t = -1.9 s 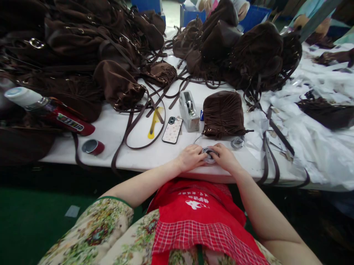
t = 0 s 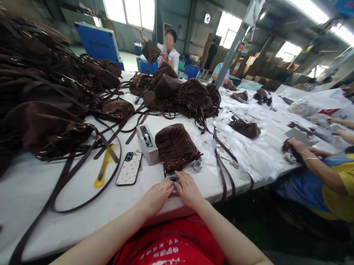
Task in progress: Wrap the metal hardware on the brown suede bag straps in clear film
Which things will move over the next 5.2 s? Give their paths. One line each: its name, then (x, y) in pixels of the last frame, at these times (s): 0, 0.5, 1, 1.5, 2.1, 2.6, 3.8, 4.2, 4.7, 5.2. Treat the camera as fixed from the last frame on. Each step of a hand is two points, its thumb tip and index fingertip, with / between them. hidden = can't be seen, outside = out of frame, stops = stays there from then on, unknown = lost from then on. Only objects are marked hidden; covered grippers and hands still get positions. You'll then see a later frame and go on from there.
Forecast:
coiled strap in clear film: (173, 181) (175, 178) (173, 170) (168, 162) (161, 158) (164, 161) (166, 173) (168, 177) (172, 180) (167, 169)
small brown paper strip: hidden hidden hidden hidden (225, 149) (174, 168) (166, 166) (170, 175) hidden hidden
left hand: (168, 192)/(173, 191) (171, 187)/(174, 187) (172, 176)/(172, 178) (163, 163)/(166, 166) (156, 159)/(162, 160) (159, 164)/(166, 161) (167, 177)/(168, 177) (172, 184)/(173, 179) (174, 185)/(174, 184) (167, 169)/(172, 170)
right hand: (177, 184)/(175, 173) (196, 178)/(192, 173) (229, 160)/(226, 157) (230, 163)/(230, 162) (227, 159)/(227, 160) (176, 172)/(178, 177) (170, 171)/(172, 172) (169, 177)/(173, 175) (174, 176)/(174, 179) (177, 177)/(165, 170)

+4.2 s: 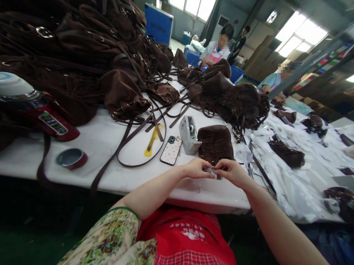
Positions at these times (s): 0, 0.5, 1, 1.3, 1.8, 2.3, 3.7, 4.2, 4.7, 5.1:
coiled strap in clear film: (211, 172) (211, 175) (210, 163) (216, 178) (215, 178) (215, 176) (215, 169) stops
left hand: (215, 179)/(212, 175) (213, 181)/(211, 180) (212, 165)/(213, 167) (213, 176)/(214, 176) (212, 182)/(214, 180) (212, 182)/(214, 180) (216, 170)/(216, 172) (215, 170)/(216, 171) (216, 170)/(214, 172) (214, 166)/(214, 171)
right hand: (213, 172)/(215, 172) (215, 173)/(213, 176) (218, 175)/(209, 164) (214, 151)/(209, 147) (197, 138)/(197, 140) (201, 140)/(201, 143) (230, 171)/(220, 174) (217, 174)/(217, 179) (214, 175)/(213, 177) (209, 168)/(208, 174)

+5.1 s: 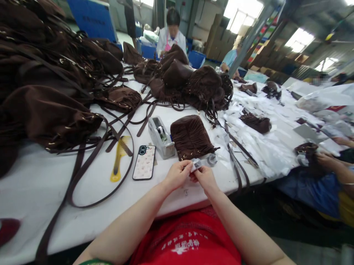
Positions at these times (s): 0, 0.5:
coiled strap in clear film: (195, 166) (198, 172)
left hand: (192, 165)/(194, 169) (200, 181)/(202, 179)
right hand: (190, 167)/(190, 173) (200, 150)/(196, 155)

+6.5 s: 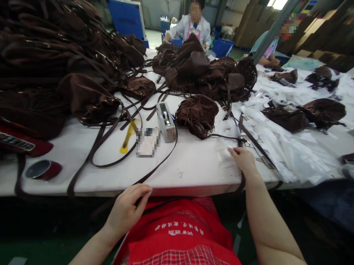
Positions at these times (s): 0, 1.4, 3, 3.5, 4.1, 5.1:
long brown bag strap: (147, 177) (142, 181) (142, 181) (142, 181) (134, 188) (137, 176)
clear film sleeve: (226, 153) (228, 159) outside (75, 239) (61, 252) (97, 232)
left hand: (149, 194)/(152, 192) (224, 174)/(220, 174) outside/(50, 262) (66, 238)/(74, 226) (71, 244)/(70, 244) (102, 236)/(92, 221)
right hand: (229, 149)/(230, 153) (231, 153)/(231, 156) (161, 164)/(159, 154) (78, 249)/(98, 248) (131, 236)/(131, 233) (108, 206)/(115, 194)

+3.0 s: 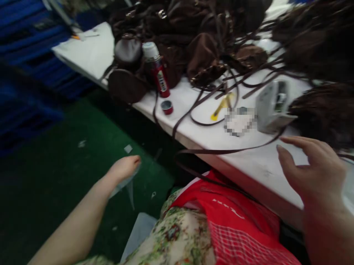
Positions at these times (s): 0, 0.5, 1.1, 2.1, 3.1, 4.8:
long brown bag strap: (213, 152) (213, 152) (208, 152) (230, 146) (239, 138) (219, 144)
clear film sleeve: (126, 184) (179, 158) (169, 160) (186, 164) (187, 160) hidden
left hand: (153, 159)/(161, 160) (181, 155)/(182, 151) (176, 160)/(172, 159) (191, 169)/(184, 154) (188, 163)/(187, 165) unknown
right hand: (277, 149)/(280, 138) (177, 165)/(184, 173) (195, 182)/(196, 181) (219, 154)/(217, 148) (234, 152)/(233, 154) (210, 144)/(205, 144)

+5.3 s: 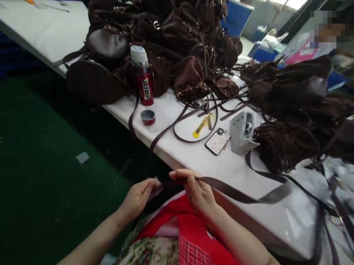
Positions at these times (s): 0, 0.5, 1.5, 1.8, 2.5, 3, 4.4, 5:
long brown bag strap: (207, 182) (194, 174) (228, 170) (242, 167) (244, 181) (246, 193) (246, 186) (243, 181)
clear film sleeve: (156, 184) (164, 189) (210, 178) (229, 171) (245, 190) (226, 197) (235, 190) (232, 185)
left hand: (156, 182)/(159, 190) (163, 185)/(159, 196) (209, 179)/(205, 184) (225, 173)/(222, 175) (251, 180)/(242, 180) (221, 196)/(215, 224) (232, 195)/(226, 207) (233, 189)/(226, 200)
right hand: (191, 177)/(180, 172) (205, 160)/(193, 163) (241, 163)/(233, 161) (236, 166)/(226, 162) unknown

